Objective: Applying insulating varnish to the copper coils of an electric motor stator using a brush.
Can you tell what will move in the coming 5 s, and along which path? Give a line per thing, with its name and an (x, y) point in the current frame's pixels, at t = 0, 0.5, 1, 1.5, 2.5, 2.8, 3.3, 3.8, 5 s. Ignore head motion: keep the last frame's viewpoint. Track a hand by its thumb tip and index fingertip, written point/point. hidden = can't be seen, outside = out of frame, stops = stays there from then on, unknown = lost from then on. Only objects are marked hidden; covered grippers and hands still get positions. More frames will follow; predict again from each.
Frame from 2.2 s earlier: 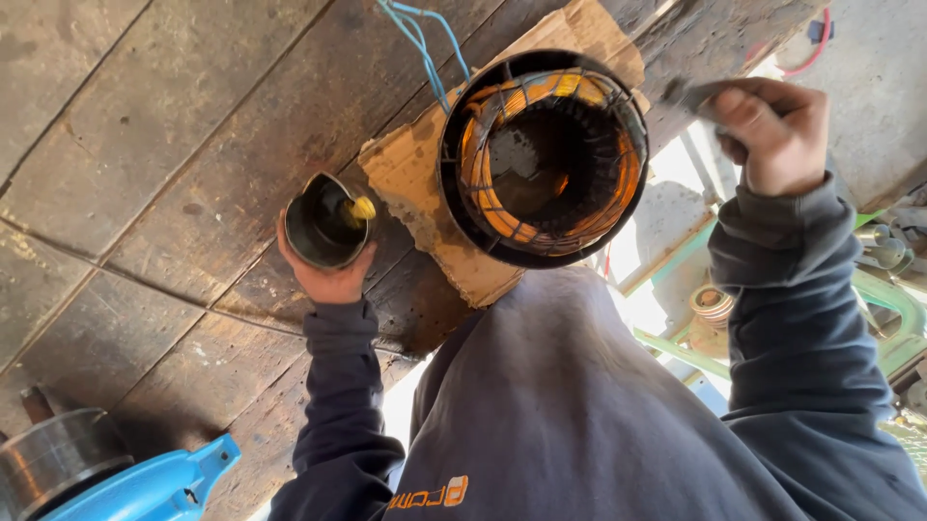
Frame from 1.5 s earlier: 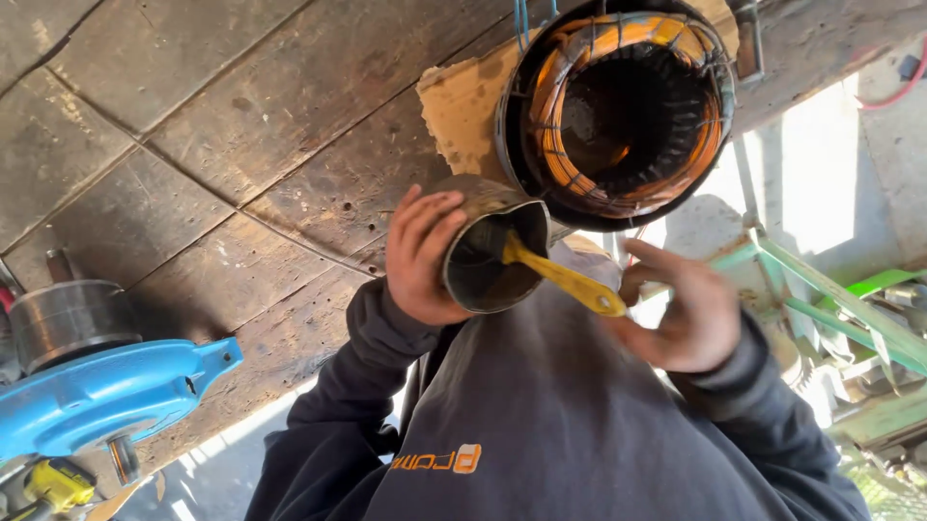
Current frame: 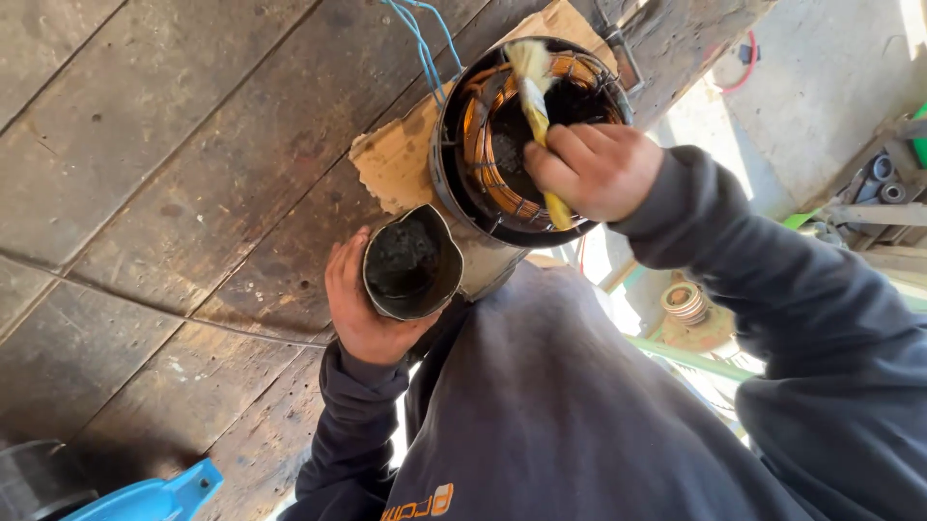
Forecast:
metal varnish can with spout: (411, 263) (408, 255) (398, 262) (423, 271) (446, 310) (504, 310) (485, 318) (453, 317) (367, 261)
yellow-handled paintbrush: (539, 127) (516, 159) (611, 88) (545, 133) (677, 243) (566, 322) (608, 153) (574, 29) (461, 48)
left hand: (443, 293)/(357, 235) (438, 287)/(363, 224) (428, 296)/(352, 230) (450, 306)/(377, 235) (468, 337)/(395, 279) (522, 340)/(468, 283) (524, 327)/(438, 314) (491, 322)/(397, 318) (402, 288)/(313, 238)
right hand: (555, 153)/(550, 144) (536, 184)/(535, 185) (587, 131)/(590, 129) (548, 133)/(542, 126) (717, 238)/(702, 228) (548, 342)/(557, 314) (616, 142)/(624, 131) (565, 33)/(587, 28) (437, 49)/(463, 24)

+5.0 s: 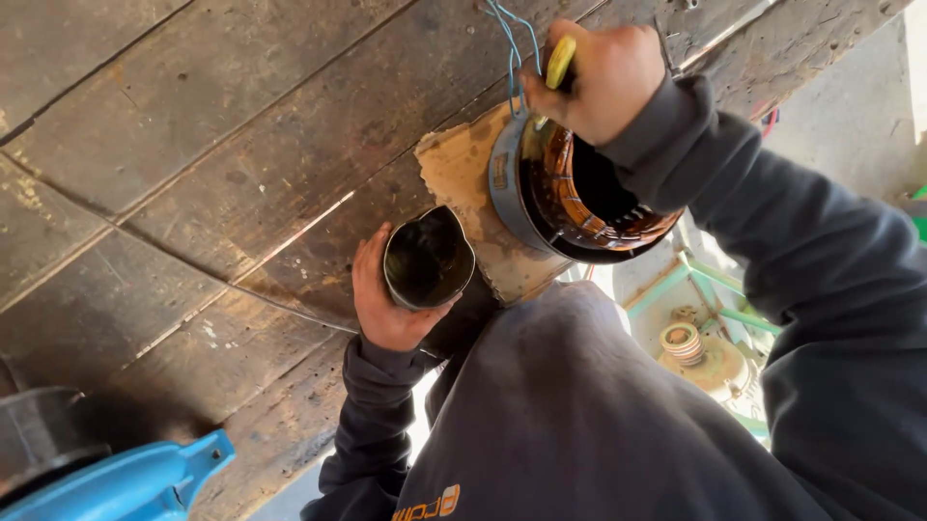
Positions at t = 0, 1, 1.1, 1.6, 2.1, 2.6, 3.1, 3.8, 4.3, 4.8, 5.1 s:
metal varnish can with spout: (427, 260) (421, 248) (420, 250) (451, 256) (474, 283) (579, 336) (629, 336) (487, 277) (450, 281) (436, 286) (446, 279)
yellow-handled paintbrush: (555, 75) (662, 58) (674, 66) (669, 149) (685, 179) (678, 352) (692, 335) (644, 157) (660, 175) (667, 151) (647, 166)
left hand: (455, 291)/(382, 231) (445, 281)/(380, 215) (444, 281)/(380, 214) (471, 292)/(417, 216) (495, 313)/(442, 249) (591, 361)/(549, 316) (644, 353)/(602, 327) (517, 304)/(438, 260) (483, 304)/(403, 260) (469, 304)/(387, 270) (482, 302)/(399, 261)
right hand: (532, 73)/(561, 54) (664, 46)/(665, 47) (677, 36)/(682, 40) (678, 125)/(695, 139) (686, 155)/(705, 161) (687, 378)/(679, 350) (686, 340)/(691, 323) (633, 185)/(662, 177) (654, 173)/(669, 169) (650, 154)/(659, 143) (641, 186)/(645, 164)

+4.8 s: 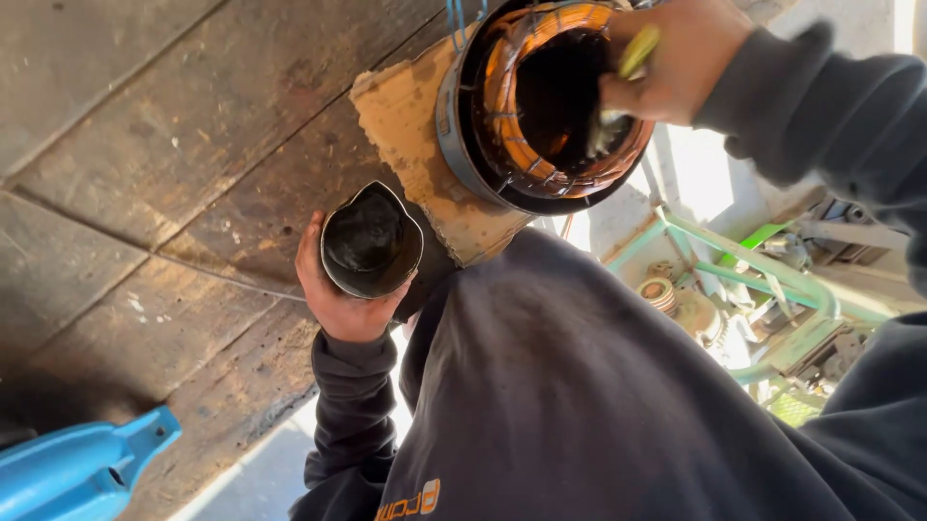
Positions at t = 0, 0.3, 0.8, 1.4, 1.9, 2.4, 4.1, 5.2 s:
metal varnish can with spout: (371, 243) (381, 235) (394, 230) (370, 243) (360, 212) (349, 209) (475, 314) (707, 168)
yellow-handled paintbrush: (623, 84) (603, 102) (605, 63) (555, 47) (646, 93) (567, 117) (750, 39) (749, 56)
left hand: (412, 262)/(310, 225) (425, 259)/(323, 214) (436, 263)/(340, 208) (415, 272)/(312, 220) (399, 240)/(300, 182) (389, 242)/(294, 177) (415, 322)/(427, 290) (748, 148)/(679, 200)
right hand: (605, 88)/(615, 74) (596, 126)/(601, 101) (582, 94)/(590, 63) (571, 109)/(582, 73) (618, 89)/(629, 70) (573, 141)/(584, 95) (799, 28)/outside (765, 39)/(748, 22)

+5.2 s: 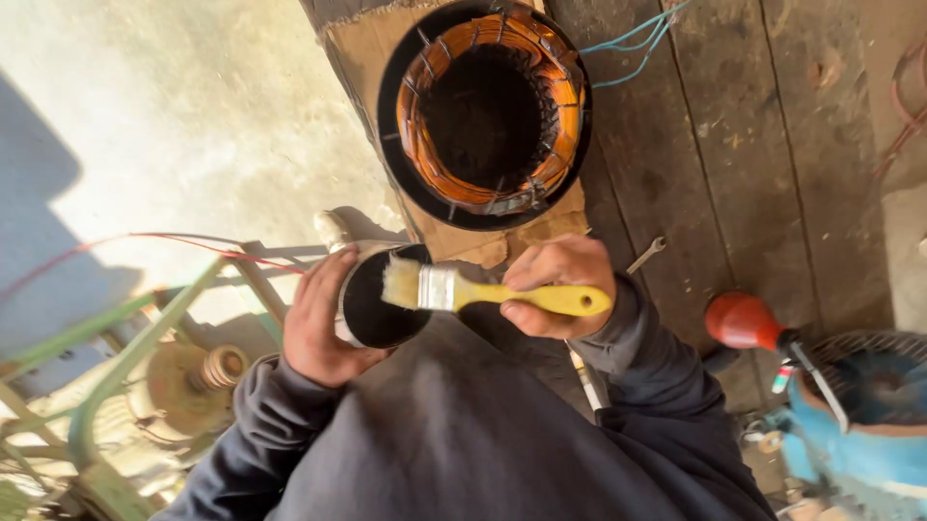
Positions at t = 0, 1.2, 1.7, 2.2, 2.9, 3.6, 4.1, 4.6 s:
metal varnish can with spout: (382, 297) (408, 346) (393, 345) (378, 351) (396, 346) (399, 359) (401, 369) (384, 375)
yellow-handled paintbrush: (490, 292) (492, 116) (482, 115) (479, 102) (534, 82) (489, 65) (519, 138) (543, 170)
left hand: (395, 344)/(353, 257) (427, 387)/(363, 324) (412, 389)/(346, 321) (406, 394)/(331, 328) (412, 388)/(348, 321) (414, 396)/(348, 331) (417, 407)/(348, 340) (407, 411)/(330, 350)
right hand: (502, 304)/(519, 286) (496, 150)/(508, 128) (487, 141)/(517, 132) (477, 130)/(513, 128) (553, 83)/(558, 80) (492, 55)/(504, 57) (507, 90)/(548, 88) (634, 120)/(610, 139)

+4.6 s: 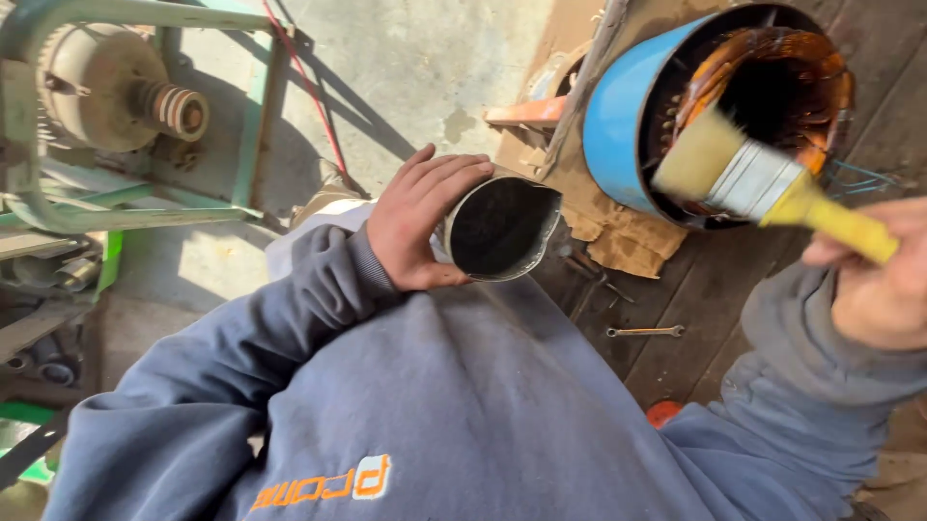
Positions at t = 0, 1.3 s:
metal varnish can with spout: (498, 227) (513, 240)
yellow-handled paintbrush: (775, 191) (819, 95)
left hand: (477, 274)/(482, 163) (482, 287)/(506, 180)
right hand: (922, 212)/(860, 213) (867, 54)/(858, 100)

